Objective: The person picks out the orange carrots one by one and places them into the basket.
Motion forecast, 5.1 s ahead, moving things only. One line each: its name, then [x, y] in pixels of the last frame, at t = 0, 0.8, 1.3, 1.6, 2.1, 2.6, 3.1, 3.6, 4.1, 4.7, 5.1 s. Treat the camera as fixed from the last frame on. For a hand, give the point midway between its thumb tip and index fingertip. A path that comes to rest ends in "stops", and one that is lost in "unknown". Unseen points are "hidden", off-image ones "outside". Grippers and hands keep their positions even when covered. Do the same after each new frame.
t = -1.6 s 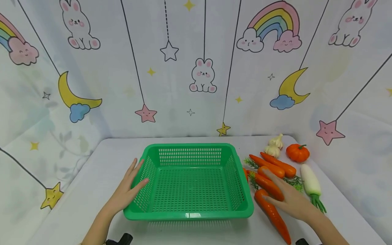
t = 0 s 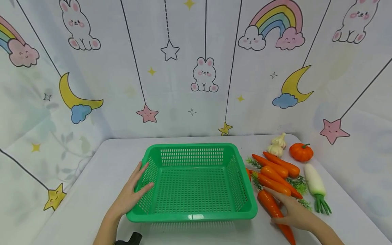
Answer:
orange carrot with green leaves: [275, 214] [273, 208] [273, 196] [270, 188] [257, 175] [242, 168] [229, 164] [213, 164] [193, 165] [177, 173] [172, 185]
right hand: [268, 205] [266, 197] [267, 185] [264, 178] [252, 165] [236, 159] [222, 155] [206, 155] [186, 158] [170, 167] [166, 178]

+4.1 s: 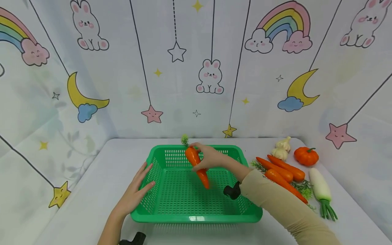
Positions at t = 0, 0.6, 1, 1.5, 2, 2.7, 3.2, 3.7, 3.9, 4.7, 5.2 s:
orange carrot with green leaves: [198, 166] [182, 174] [177, 185] [172, 191] [168, 193] stops
right hand: [191, 159] [175, 167] [170, 178] [166, 184] [164, 184] [167, 175] [176, 165] [195, 153] [207, 153] [239, 155] [250, 155]

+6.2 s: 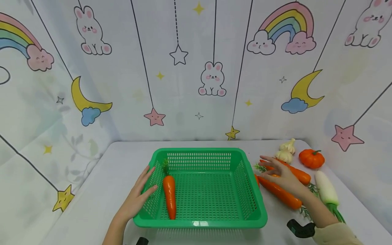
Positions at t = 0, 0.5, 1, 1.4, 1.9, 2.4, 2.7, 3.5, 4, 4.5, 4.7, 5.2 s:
orange carrot with green leaves: hidden hidden hidden [259, 182] [259, 185] [260, 186] [260, 184] [262, 185] [263, 184] [262, 181] [258, 180] [246, 176]
right hand: [262, 166] [261, 172] [257, 177] [254, 180] [252, 183] [253, 182] [257, 179] [261, 173] [262, 172] [261, 169] [257, 167] [243, 163]

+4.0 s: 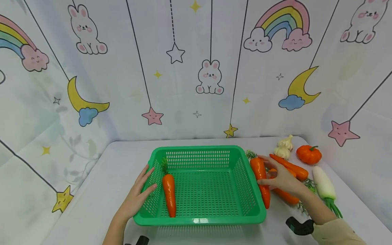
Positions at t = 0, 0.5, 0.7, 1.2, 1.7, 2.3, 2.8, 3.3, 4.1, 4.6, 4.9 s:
orange carrot with green leaves: [262, 180] [260, 178] [256, 177] [245, 173] [236, 168] [217, 165] [201, 166] [193, 175] [186, 188] [186, 190] [186, 192]
right hand: [261, 169] [259, 166] [256, 164] [242, 161] [232, 156] [213, 154] [198, 156] [189, 166] [183, 179] stops

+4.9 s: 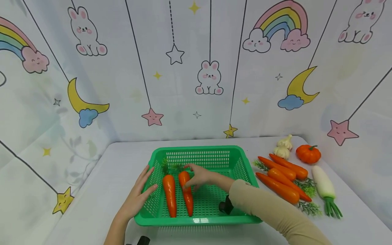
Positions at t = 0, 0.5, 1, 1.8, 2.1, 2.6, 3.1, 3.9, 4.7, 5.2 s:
right hand: [184, 178] [186, 166] [200, 156] [239, 155] [251, 157] [271, 160] [280, 166] [284, 179] [280, 191] [281, 193]

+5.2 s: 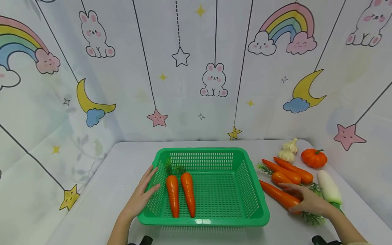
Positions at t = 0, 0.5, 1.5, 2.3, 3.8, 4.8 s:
orange carrot with green leaves: [282, 197] [281, 191] [273, 173] [240, 162] [193, 177] [181, 188]
right hand: [285, 197] [285, 193] [278, 175] [244, 164] [193, 179] [183, 187]

